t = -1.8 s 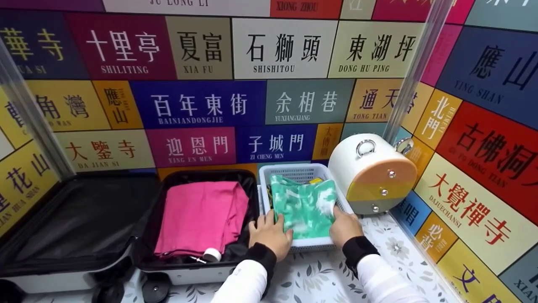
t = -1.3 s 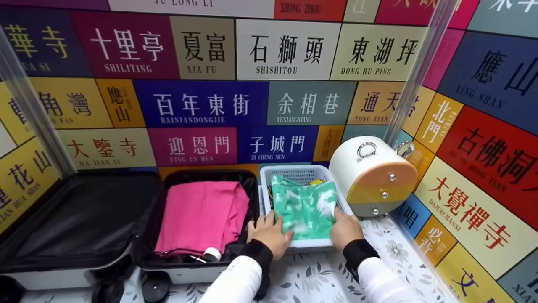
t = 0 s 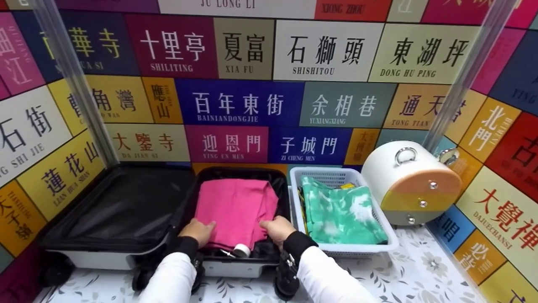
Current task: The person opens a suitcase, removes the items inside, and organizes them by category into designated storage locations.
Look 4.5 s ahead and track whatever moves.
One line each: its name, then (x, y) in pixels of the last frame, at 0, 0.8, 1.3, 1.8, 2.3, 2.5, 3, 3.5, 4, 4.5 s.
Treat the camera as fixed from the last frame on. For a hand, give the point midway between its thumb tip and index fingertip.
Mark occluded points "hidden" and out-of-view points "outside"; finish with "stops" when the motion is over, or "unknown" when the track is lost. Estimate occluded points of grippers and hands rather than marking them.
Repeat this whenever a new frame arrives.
left hand: (213, 219) (214, 222) (214, 228) (213, 229) (217, 222) (220, 220) (232, 217) (227, 216) (227, 220) (226, 215)
right hand: (267, 221) (260, 223) (260, 223) (261, 221) (258, 226) (257, 226) (258, 223) (258, 222) (251, 228) (255, 221)

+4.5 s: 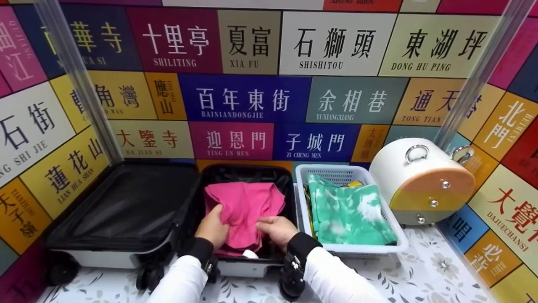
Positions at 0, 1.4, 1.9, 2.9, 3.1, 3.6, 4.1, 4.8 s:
folded pink garment: (243, 212) (254, 190) (305, 182) (348, 202) stops
left hand: (231, 213) (240, 195) (287, 189) (329, 206) (332, 209) (331, 217) stops
right hand: (261, 220) (277, 200) (327, 194) (376, 212) (375, 213) (370, 214) (371, 219) (364, 219)

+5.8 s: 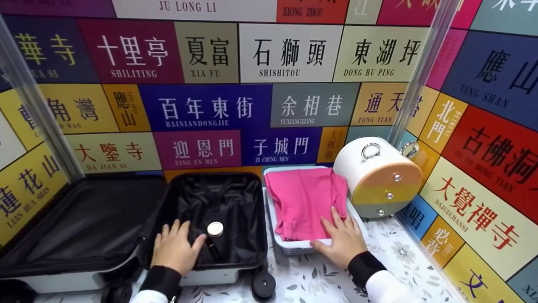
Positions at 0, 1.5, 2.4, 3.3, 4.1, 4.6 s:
right hand: (321, 225) (315, 215) (352, 181) (385, 170) (388, 173) (393, 173)

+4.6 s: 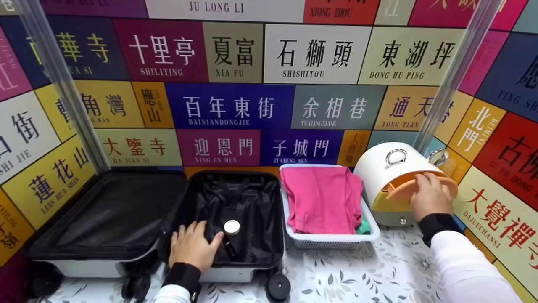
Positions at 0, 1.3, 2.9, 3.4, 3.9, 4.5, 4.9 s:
slim black cosmetic tube: (230, 248) (230, 248) hidden hidden hidden (276, 221) (285, 228)
orange organizer drawer: (421, 186) (423, 195) (429, 195) stops
right hand: (419, 180) (435, 194) (416, 191) (415, 191) (412, 191) (318, 202) (290, 224)

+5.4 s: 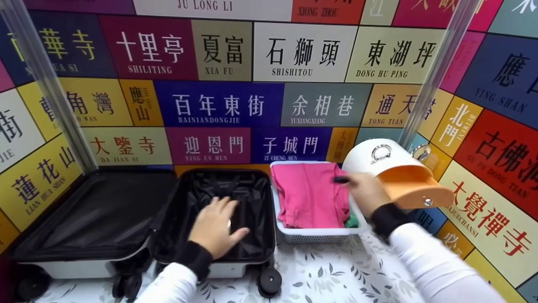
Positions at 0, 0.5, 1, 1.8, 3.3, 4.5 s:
slim black cosmetic tube: (344, 180) (404, 180) (395, 184) (394, 194) hidden hidden
orange organizer drawer: (414, 190) (414, 190) (414, 190) (414, 190) (406, 184) (396, 175)
left hand: (248, 210) (209, 212) (204, 213) stops
right hand: (345, 178) (408, 175) (402, 178) (405, 174) (401, 177) (389, 170)

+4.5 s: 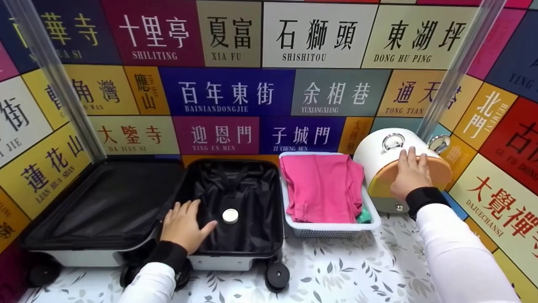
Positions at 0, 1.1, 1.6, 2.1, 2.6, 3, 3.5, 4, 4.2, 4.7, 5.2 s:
yellow organizer drawer: (385, 189) (385, 189) (408, 188) (408, 189) (408, 188) (409, 188) (409, 188) (408, 189) (409, 190) (415, 194) (415, 195)
right hand: (406, 163) (412, 181) (406, 187) (409, 189) (411, 188) (409, 186) (412, 185) (413, 188) (414, 190) (420, 198) (422, 198)

